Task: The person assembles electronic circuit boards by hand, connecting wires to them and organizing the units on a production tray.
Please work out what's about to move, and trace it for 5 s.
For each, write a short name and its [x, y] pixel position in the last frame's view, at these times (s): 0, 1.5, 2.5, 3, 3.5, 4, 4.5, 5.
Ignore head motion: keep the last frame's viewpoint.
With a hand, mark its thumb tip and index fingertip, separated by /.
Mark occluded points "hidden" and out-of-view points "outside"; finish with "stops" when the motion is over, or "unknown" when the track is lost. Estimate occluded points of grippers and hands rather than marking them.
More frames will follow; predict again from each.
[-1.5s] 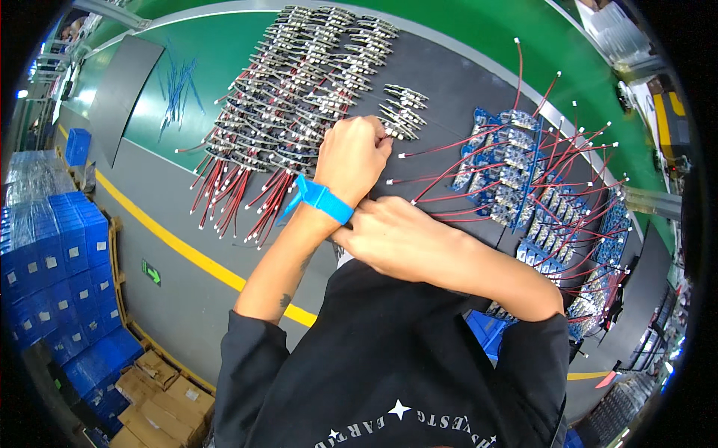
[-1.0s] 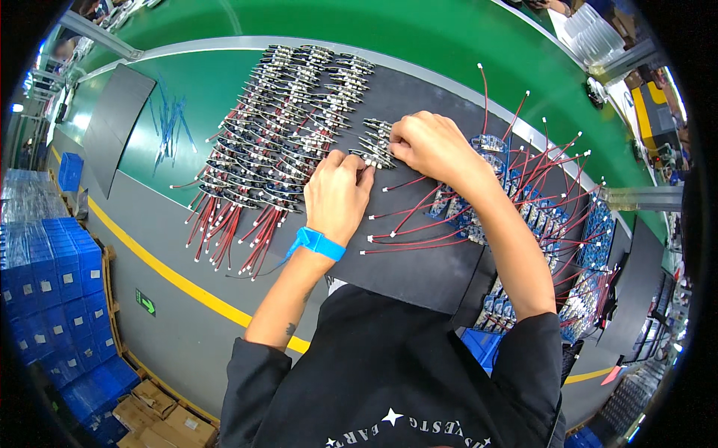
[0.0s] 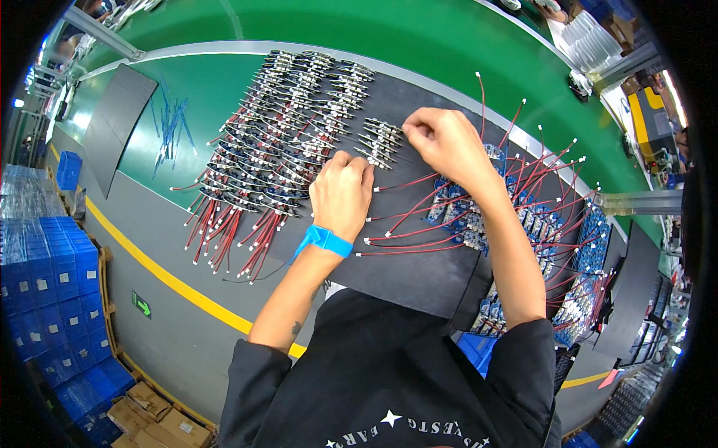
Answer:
bunch of wired circuit boards: [379, 143] [387, 92] stops
set of blue wired circuit boards: [494, 168] [479, 196] [410, 241] [411, 238] [420, 261] [424, 265] [423, 263] [404, 193]
left hand: [369, 168]/[362, 168] [385, 113]/[372, 112] [390, 222]/[413, 227] [389, 211]/[409, 234] [402, 232]/[426, 248] [406, 240]/[421, 250] [410, 226]/[424, 256] [416, 173]/[416, 193]
right hand: [412, 130]/[412, 129] [492, 147]/[502, 139] [426, 256]/[454, 191] [401, 305]/[419, 308] [392, 336]/[398, 337] [404, 329]/[410, 326] [420, 304]/[424, 305] [469, 244]/[466, 249]

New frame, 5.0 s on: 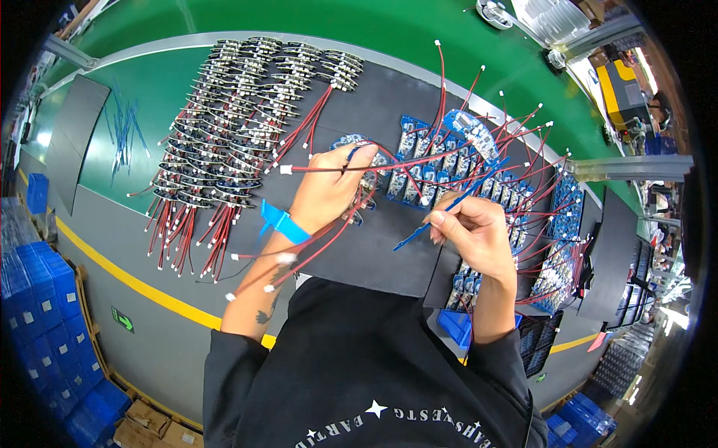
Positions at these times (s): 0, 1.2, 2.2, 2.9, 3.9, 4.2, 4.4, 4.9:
set of blue wired circuit boards: [359, 170] [326, 188] [346, 180] [334, 202] [336, 218] [334, 219] [334, 217] [330, 212]
small curved wired circuit board: [471, 134] [353, 226] [338, 229] [331, 215] hidden hidden hidden hidden
small curved wired circuit board: hidden hidden hidden [348, 164] [348, 164] [348, 164] [354, 166] [347, 194]
left hand: [369, 148]/[373, 169] [317, 225]/[339, 221] [319, 234]/[320, 221] [326, 217]/[319, 202] [316, 223]/[319, 209] [325, 253]/[306, 245] [333, 248]/[323, 239] [314, 240]/[310, 232]
right hand: [432, 217]/[430, 223] [415, 137]/[419, 180] [356, 198]/[366, 199] [350, 214]/[350, 224] [358, 241]/[357, 231] [377, 183]/[366, 170] [377, 166]/[372, 158] [376, 195]/[375, 188]

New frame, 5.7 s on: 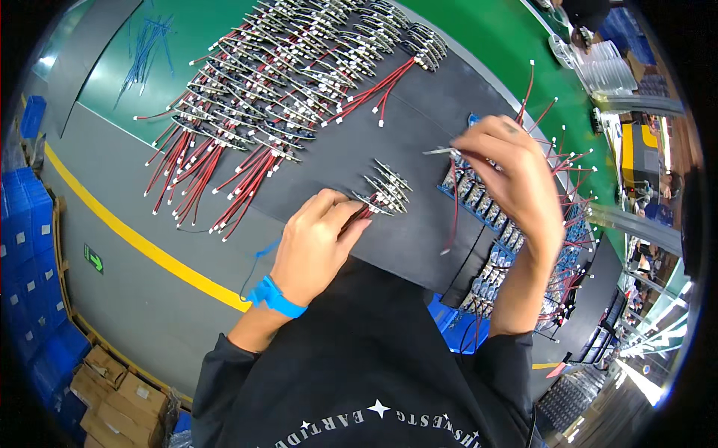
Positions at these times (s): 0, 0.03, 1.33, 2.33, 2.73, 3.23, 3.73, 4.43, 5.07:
set of blue wired circuit boards: [385, 189] [387, 189] [382, 194] [380, 203] [382, 200] [379, 197] [379, 196] [404, 118] [406, 75]
left hand: [359, 219]/[357, 207] [357, 220]/[356, 207] [358, 224]/[359, 212] [356, 224]/[356, 215] [358, 226]/[357, 218] [354, 223]/[349, 218] [353, 218]/[347, 216] [385, 140]/[375, 138] [382, 94]/[378, 83]
right hand: [470, 157]/[463, 144] [479, 166]/[473, 152] [414, 191]/[413, 176] [408, 198]/[374, 173] [413, 205]/[388, 171] [302, 290]/[296, 253] [316, 287]/[309, 282] [428, 114]/[422, 100] [450, 84]/[447, 71]

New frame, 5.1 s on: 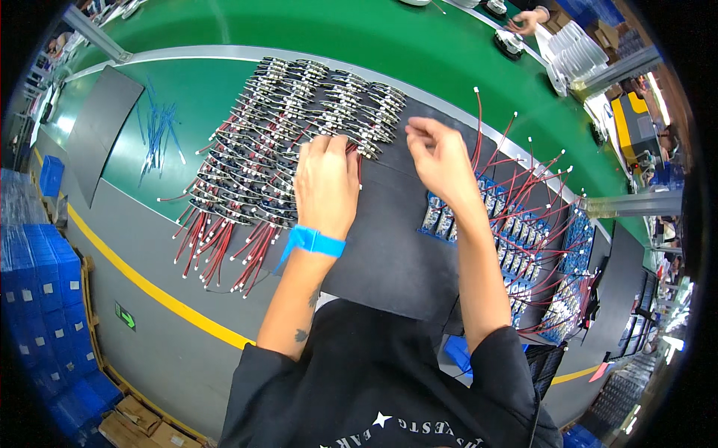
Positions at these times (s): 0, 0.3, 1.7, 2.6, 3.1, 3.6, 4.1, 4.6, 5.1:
blue circuit board panel with red wires: [454, 222] [454, 222] [436, 237] [378, 253] [379, 254] [377, 276] [295, 320] [280, 314] [321, 303]
blue circuit board strip with red wires: [494, 199] [494, 199] [467, 275] [425, 243] [493, 209] [499, 207] stops
small curved wired circuit board: hidden hidden hidden hidden hidden [388, 250] [330, 254] [360, 158] [356, 161]
left hand: [352, 160]/[347, 151] [357, 173]/[361, 136] [381, 194]/[423, 212] [341, 223]/[370, 215] [348, 218]/[375, 221] [358, 257]/[372, 257] [270, 275]/[299, 289] [259, 292]/[268, 286] [317, 263]/[331, 274]
right hand: [409, 135]/[407, 122] [394, 150]/[400, 130] [482, 286]/[467, 298] [456, 235]/[435, 230] [512, 200]/[504, 201] [421, 267]/[428, 227] [354, 249]/[344, 247] [372, 163]/[377, 159] [360, 264]/[348, 256]

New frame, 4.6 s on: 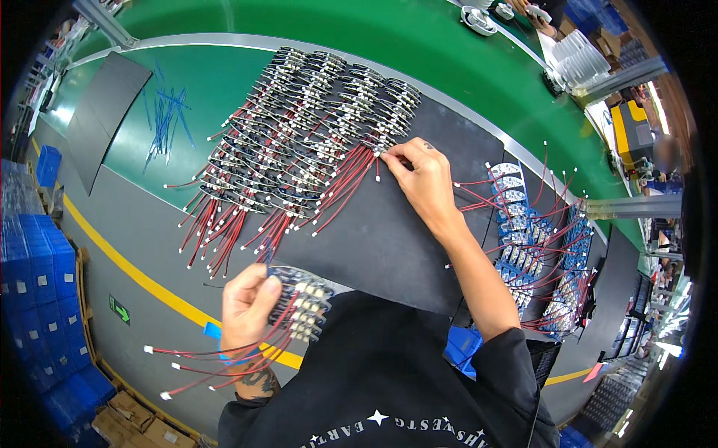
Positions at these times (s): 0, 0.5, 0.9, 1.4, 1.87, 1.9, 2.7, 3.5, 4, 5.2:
blue circuit board panel with red wires: [301, 302] [341, 292] [317, 308] [256, 303] [345, 280] [344, 286] [241, 313] [324, 300] [323, 300] [343, 289]
small curved wired circuit board: hidden [364, 246] [348, 260] [378, 156] [380, 158] [380, 158] hidden hidden hidden hidden
small curved wired circuit board: hidden hidden hidden hidden [354, 258] [353, 257] [374, 163] [368, 162] [372, 165] hidden
left hand: [275, 281]/[284, 276] [335, 252]/[348, 264] [313, 263]/[328, 291] [215, 273]/[232, 288] [330, 262]/[339, 273] [331, 264]/[340, 278] [203, 269]/[234, 293] [308, 262]/[324, 282] [306, 260]/[324, 280] [325, 271]/[334, 274]
right hand: [388, 156]/[393, 153] [380, 253]/[369, 244] [363, 262]/[350, 254] [385, 162]/[388, 152] [376, 260]/[367, 251] [377, 259]/[367, 251] [387, 181]/[404, 175] [376, 171]/[382, 163] [383, 177]/[388, 175] [366, 262]/[360, 253]

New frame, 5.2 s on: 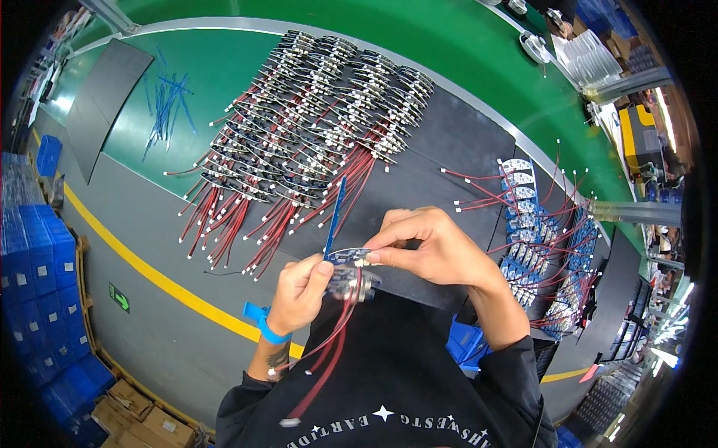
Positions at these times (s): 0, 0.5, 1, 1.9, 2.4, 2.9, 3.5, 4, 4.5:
blue circuit board panel with red wires: [350, 282] [195, 306] [328, 280] [200, 279] [313, 239] [315, 246] [188, 200] [174, 104] hidden
small curved wired circuit board: [352, 258] [370, 168] [377, 163] hidden hidden hidden hidden hidden hidden
small curved wired circuit board: hidden hidden [329, 275] [374, 173] [376, 170] [376, 170] hidden hidden hidden
small curved wired circuit board: hidden hidden hidden [201, 279] [341, 274] [355, 307] [364, 179] stops
left hand: [331, 264]/[341, 266] [162, 277]/[193, 297] [304, 273]/[318, 270] [173, 269]/[198, 269] [321, 276]/[338, 258] [352, 328]/[317, 334] [192, 198]/[196, 248] [172, 123]/[152, 157] [369, 335]/[368, 331]
right hand: [376, 256]/[369, 246] [386, 180]/[384, 171] [365, 227]/[360, 209] [387, 180]/[385, 172] [358, 284]/[352, 269] [375, 305]/[361, 299] [377, 188]/[384, 182] [520, 208]/[530, 198] [536, 200]/[539, 194]

